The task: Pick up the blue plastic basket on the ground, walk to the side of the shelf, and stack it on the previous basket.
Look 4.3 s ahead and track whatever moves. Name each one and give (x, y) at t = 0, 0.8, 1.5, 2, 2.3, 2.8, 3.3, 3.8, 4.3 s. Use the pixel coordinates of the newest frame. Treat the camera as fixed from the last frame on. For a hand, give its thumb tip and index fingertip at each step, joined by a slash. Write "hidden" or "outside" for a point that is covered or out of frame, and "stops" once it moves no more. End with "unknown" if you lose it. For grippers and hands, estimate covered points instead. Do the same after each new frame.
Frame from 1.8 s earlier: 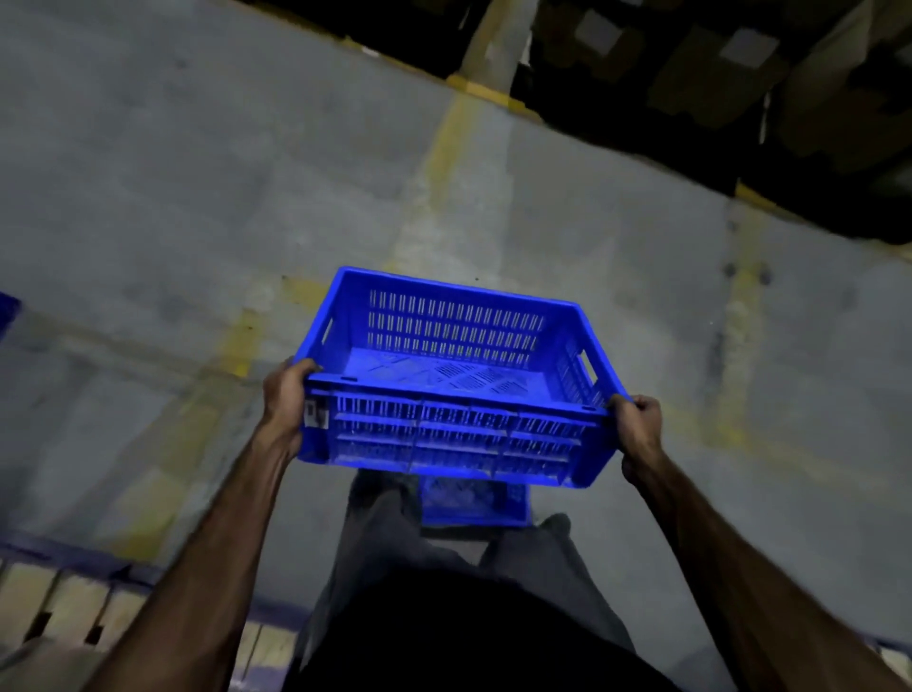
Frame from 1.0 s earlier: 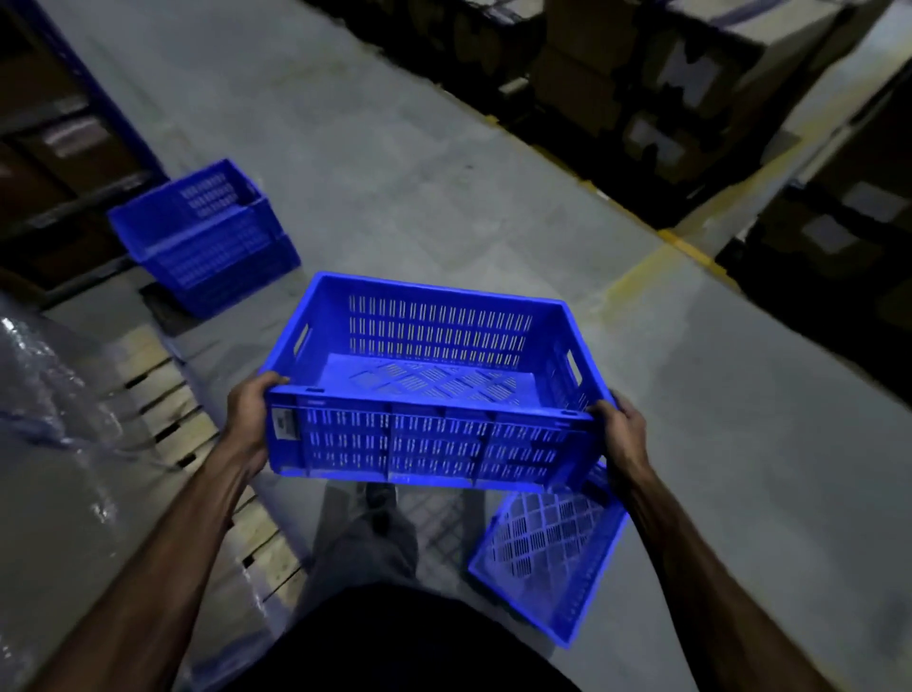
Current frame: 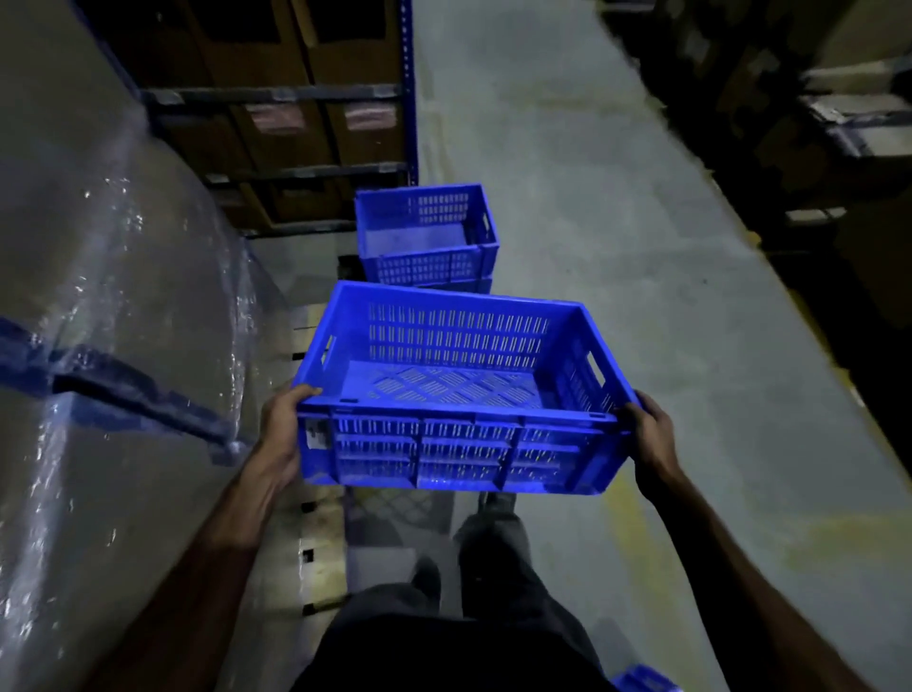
blue plastic basket: (459, 391) (444, 213) (419, 143) (426, 169) stops
left hand: (320, 392)/(330, 387) (342, 232)/(345, 232) (346, 159)/(349, 157) (357, 196)/(356, 193) (360, 197)/(351, 204) (360, 207)/(356, 217) (360, 206)/(355, 215) (365, 207)/(362, 216) (366, 207)/(363, 209)
right hand: (621, 416)/(609, 400) (554, 204)/(545, 197) (501, 158)/(505, 159) (494, 199)/(505, 194) (490, 197)/(506, 200) (488, 197)/(493, 208) stops

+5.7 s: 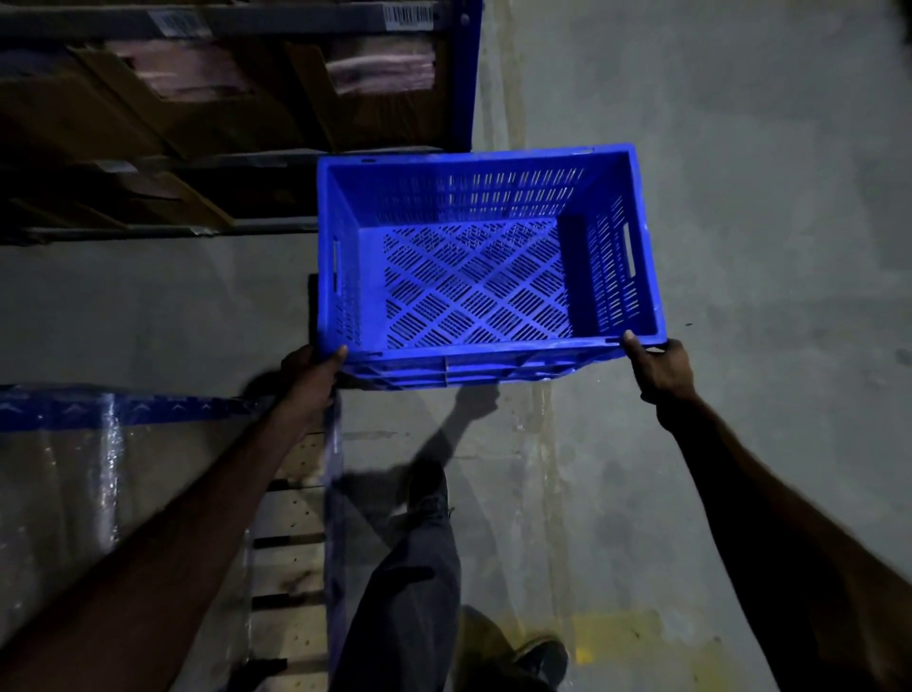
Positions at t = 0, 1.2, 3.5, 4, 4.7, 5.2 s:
blue plastic basket: (484, 261) (490, 246) (483, 257) (494, 265) (528, 383) (528, 383)
left hand: (346, 348)/(341, 350) (477, 199)/(464, 152) (339, 292)/(317, 277) (351, 327)/(307, 303) outside outside
right hand: (626, 321)/(628, 349) (456, 353)/(493, 344) (632, 289)/(644, 297) (648, 332)/(681, 329) outside outside

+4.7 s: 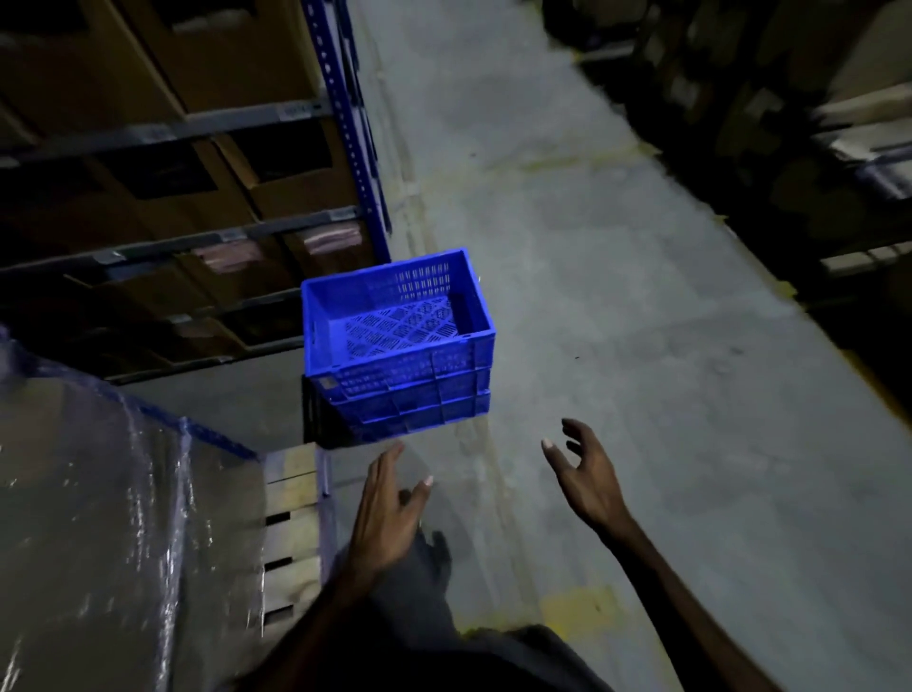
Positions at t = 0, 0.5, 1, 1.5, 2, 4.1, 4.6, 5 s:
left hand: (428, 480)/(402, 447) (503, 496)/(483, 443) (593, 579)/(605, 551) outside outside unknown
right hand: (545, 442)/(564, 422) (655, 510)/(675, 479) outside outside outside outside outside outside

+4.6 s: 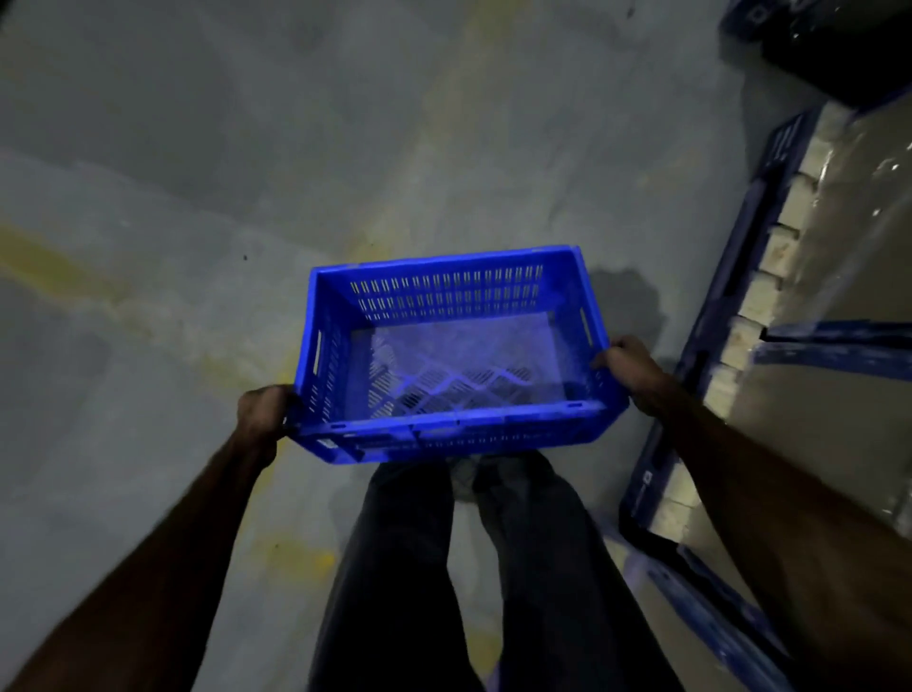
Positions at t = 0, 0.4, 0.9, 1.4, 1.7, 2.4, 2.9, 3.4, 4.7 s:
blue plastic basket: (455, 357) (424, 423) outside outside outside outside outside outside outside
left hand: (294, 394)/(296, 386) (209, 562)/(222, 535) outside outside outside outside outside outside outside
right hand: (595, 368)/(589, 365) (624, 412)/(614, 397) (550, 498)/(536, 470) outside outside outside outside outside outside

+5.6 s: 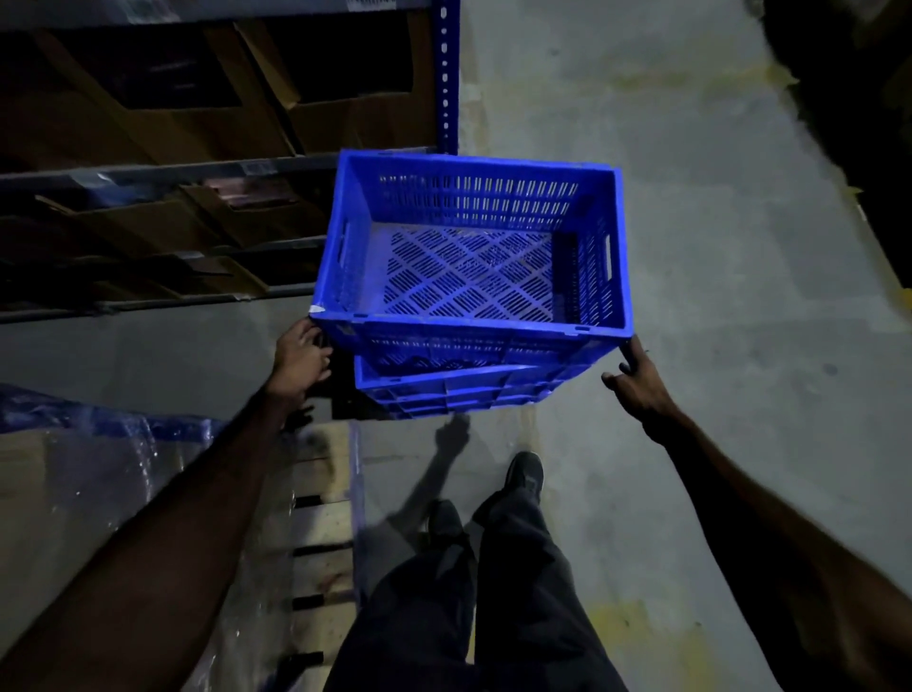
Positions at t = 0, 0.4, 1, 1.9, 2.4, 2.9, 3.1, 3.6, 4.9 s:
blue plastic basket: (475, 257) (478, 266) (474, 274) (480, 277) (480, 274) (481, 268) stops
left hand: (323, 361)/(330, 323) (340, 399)/(335, 354) (353, 428)/(344, 375) (346, 415)/(343, 362) (354, 391)/(355, 362) (394, 284)/(381, 255) (432, 250)/(419, 213) (446, 232)/(432, 177) (460, 203)/(438, 186)
right hand: (611, 385)/(614, 328) (626, 365)/(620, 315) (641, 361)/(626, 315) (624, 366)/(628, 325) (607, 365)/(625, 339) (516, 324)/(519, 328) (477, 353)/(497, 342) (465, 356)/(493, 353) (468, 353)/(491, 341)

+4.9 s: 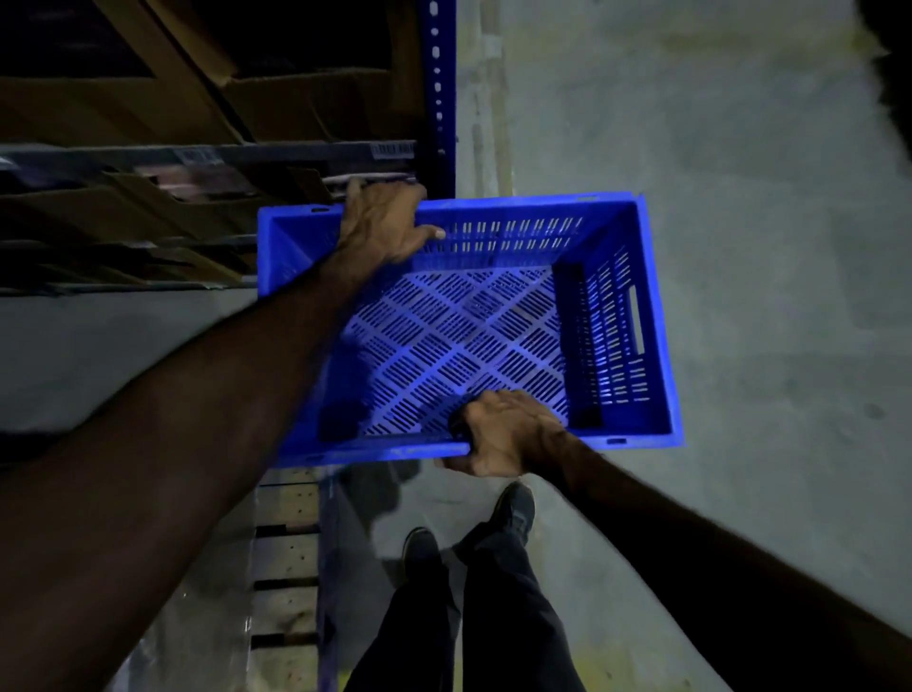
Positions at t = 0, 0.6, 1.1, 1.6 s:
left hand: (446, 235)/(419, 206) (304, 361)/(268, 325) unknown
right hand: (437, 462)/(471, 437) (624, 321)/(675, 285) (632, 334)/(643, 345) (629, 328)/(643, 341)

